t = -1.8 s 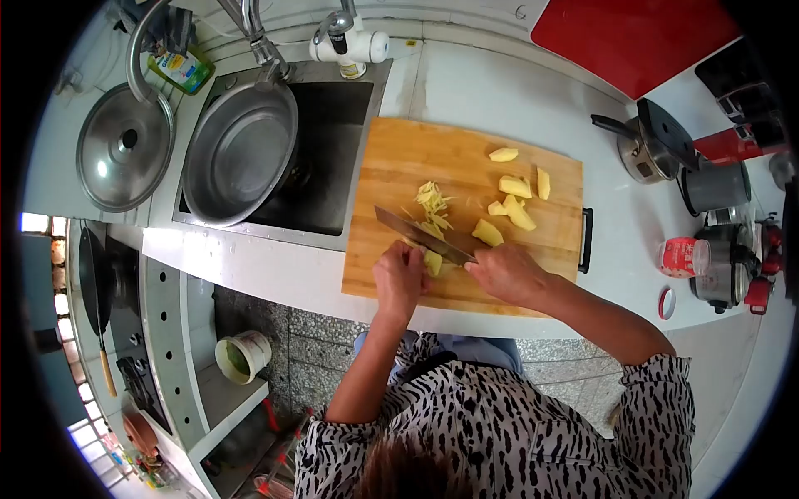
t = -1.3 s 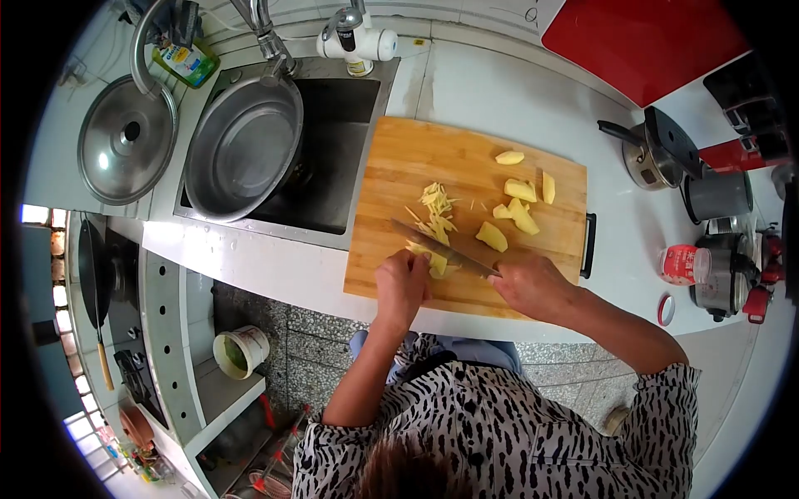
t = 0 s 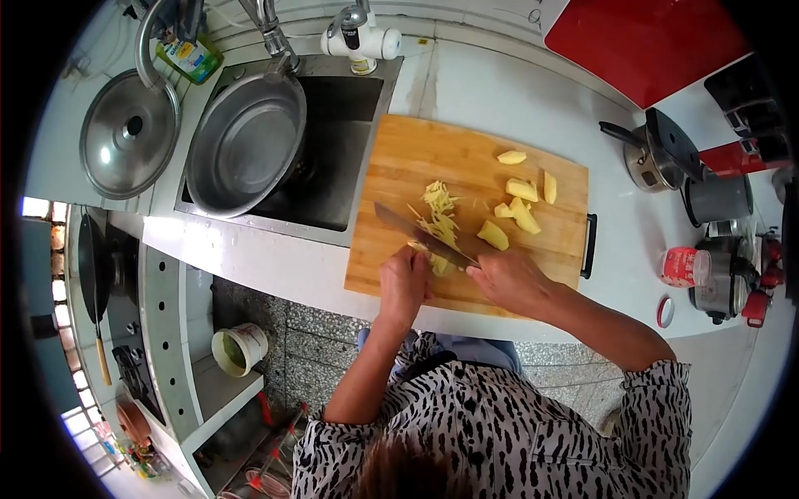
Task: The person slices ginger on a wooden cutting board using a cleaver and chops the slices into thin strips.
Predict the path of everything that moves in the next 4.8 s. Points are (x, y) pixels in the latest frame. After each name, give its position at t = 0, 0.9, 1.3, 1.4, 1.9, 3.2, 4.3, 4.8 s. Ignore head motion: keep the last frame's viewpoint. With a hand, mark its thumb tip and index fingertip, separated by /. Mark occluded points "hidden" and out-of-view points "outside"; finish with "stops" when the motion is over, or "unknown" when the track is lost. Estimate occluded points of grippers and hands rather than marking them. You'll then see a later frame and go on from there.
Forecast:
steel cleaver with black handle: (434, 243) (436, 247) (430, 235) (436, 245) (422, 224) (432, 240) (432, 245) (430, 234)
stack of ginger slices: (436, 262) (436, 264) (434, 261) (434, 262) (430, 257) (424, 255) (402, 260) (408, 257)
left hand: (423, 250)/(424, 264) (421, 252)/(424, 262) (423, 251)/(425, 262) (423, 251)/(426, 261) (422, 251)/(425, 264) (424, 253)/(425, 262) (397, 263)/(397, 267) (406, 256)/(401, 257)
right hand: (468, 271)/(487, 274) (467, 274)/(486, 280) (459, 263)/(477, 269) (465, 268)/(484, 274) (447, 256)/(463, 261) (456, 265)/(471, 271) (460, 273)/(476, 278) (456, 269)/(470, 274)

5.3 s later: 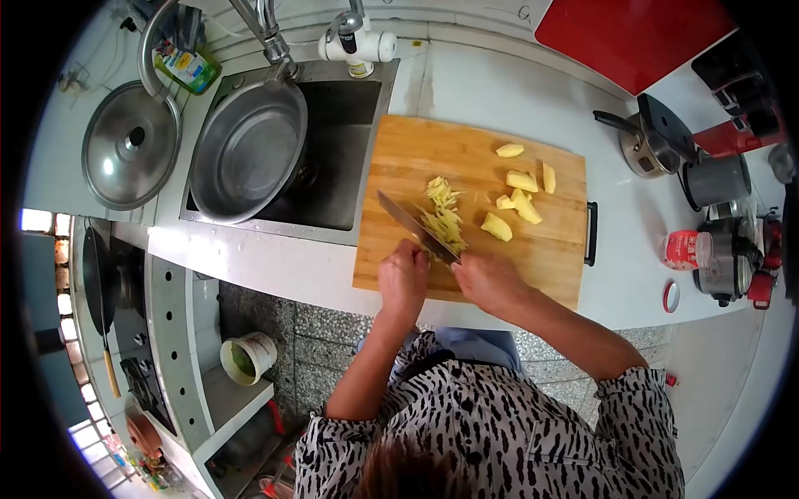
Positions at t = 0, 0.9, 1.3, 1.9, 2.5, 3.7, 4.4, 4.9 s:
steel cleaver with black handle: (426, 237) (418, 230) (412, 226) (410, 222) (426, 222) (453, 184) (479, 191) (471, 192)
left hand: (420, 248)/(417, 251) (418, 250)/(415, 253) (417, 252)/(414, 255) (417, 253)/(415, 254) (407, 258)/(406, 261) (405, 245)/(403, 245) (434, 206)/(432, 205) (409, 153)/(452, 160)
right hand: (452, 265)/(467, 269) (442, 258)/(458, 264) (434, 254)/(452, 260) (434, 253)/(451, 257) (449, 255)/(464, 259) (478, 209)/(494, 220) (495, 222)/(503, 238) (487, 220)/(493, 234)

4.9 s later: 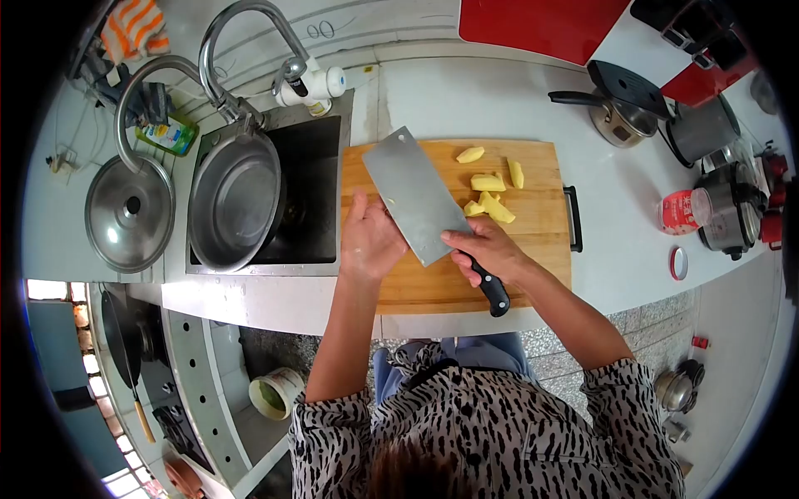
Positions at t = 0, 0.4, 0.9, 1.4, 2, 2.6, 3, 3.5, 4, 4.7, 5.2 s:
steel cleaver with black handle: (424, 208) (434, 180) (455, 200) (441, 208) (453, 212) (470, 222) (491, 211) (515, 226) (520, 233) (514, 235) (455, 284)
left hand: (360, 184)/(403, 181) (374, 189)/(407, 191) (401, 206)/(410, 199) (365, 188)/(411, 189) (375, 201)/(410, 201) (401, 236)/(409, 211) (394, 232)/(407, 211) (441, 214)/(458, 207) (426, 206)/(425, 202) (444, 218)/(443, 213) (374, 232)/(370, 227)
right hand: (445, 232)/(455, 244) (453, 205)/(462, 225) (470, 230)/(477, 245) (457, 235)/(466, 248) (472, 236)/(479, 247) (490, 255)/(495, 266) (507, 246)/(514, 260) (526, 262)/(527, 277) (531, 271)/(529, 284) (525, 272)/(524, 286) (486, 304)/(498, 305)

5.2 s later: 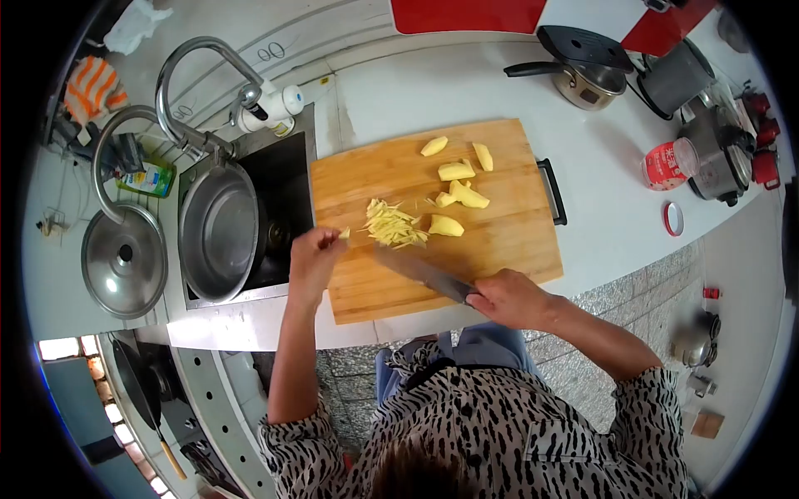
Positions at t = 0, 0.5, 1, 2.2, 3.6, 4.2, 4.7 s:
steel cleaver with black handle: (437, 279) (421, 252) (412, 256) (403, 252) (407, 262) (411, 259) (389, 255)
small ginger slice: (343, 233) (388, 251) (390, 255) (392, 256) hidden hidden hidden
flat ginger slice: hidden hidden hidden hidden (365, 280) (387, 265) (390, 267)
left hand: (348, 240)/(344, 237) (385, 254)/(383, 257) (383, 254)/(385, 264) (382, 254)/(387, 257) (360, 275)/(362, 261) (381, 265)/(374, 265) (382, 263)/(377, 267)
right hand: (472, 294)/(485, 294) (450, 272)/(467, 272) (441, 277)/(458, 279) (435, 272)/(454, 273) (438, 282)/(455, 282) (442, 280)/(461, 282) (425, 281)/(442, 282)

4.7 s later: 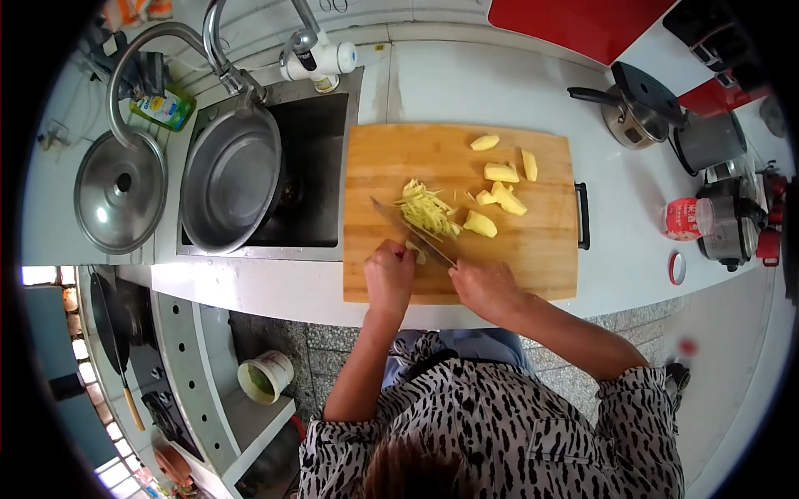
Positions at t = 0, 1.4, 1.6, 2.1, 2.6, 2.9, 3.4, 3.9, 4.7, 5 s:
steel cleaver with black handle: (422, 241) (415, 241) (412, 227) (409, 229) (411, 240) (413, 227) (410, 235) (402, 238) (432, 209) (438, 211)
pile of thin ginger strips: (427, 210) (427, 210) (427, 210) (427, 210) (427, 210) (427, 210) (427, 210) (427, 210) (413, 221) (414, 219)
left hand: (409, 247)/(402, 249) (409, 251)/(403, 256) (409, 250)/(403, 254) (408, 252)/(405, 256) (407, 251)/(405, 255) (407, 251)/(405, 256) (409, 253)/(407, 258) (407, 255)/(406, 260) (409, 244)/(412, 247) (374, 193)/(410, 194)
right hand: (454, 274)/(469, 279) (441, 272)/(453, 277) (439, 263)/(450, 268) (439, 265)/(449, 272) (437, 268)/(452, 274) (435, 259)/(451, 267) (437, 264)/(449, 268) (429, 266)/(445, 271) (454, 239)/(468, 248) (458, 238)/(468, 252)

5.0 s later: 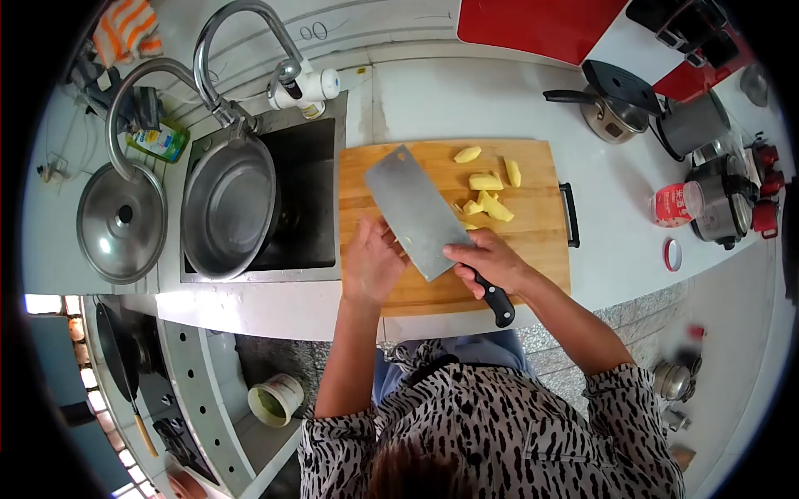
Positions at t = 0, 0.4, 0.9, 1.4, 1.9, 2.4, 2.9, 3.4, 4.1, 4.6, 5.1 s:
steel cleaver with black handle: (424, 223) (441, 211) (499, 210) (533, 234) (530, 240) (511, 244) (440, 267) (421, 264) (413, 268) (413, 269) (438, 236)
pile of thin ginger strips: (405, 233) (407, 229) (417, 222) (419, 224) (413, 210) (409, 218) stops
left hand: (364, 212)/(398, 210) (362, 210)/(415, 214) (420, 263)/(431, 233) (434, 222)/(437, 212) (439, 238)/(444, 231) (423, 242)/(421, 240) (383, 256)/(383, 258) (384, 256)/(384, 262) (386, 263)/(384, 266) (385, 269)/(382, 271) (393, 242)/(390, 244)
right hand: (446, 247)/(457, 260) (459, 232)/(469, 246) (512, 247)/(517, 262) (541, 272)/(539, 285) (539, 277)/(535, 291) (521, 285)/(522, 297) (465, 296)/(478, 298) (447, 296)/(460, 299) (441, 294)/(451, 298) (441, 293)/(451, 294) (463, 263)/(472, 268)

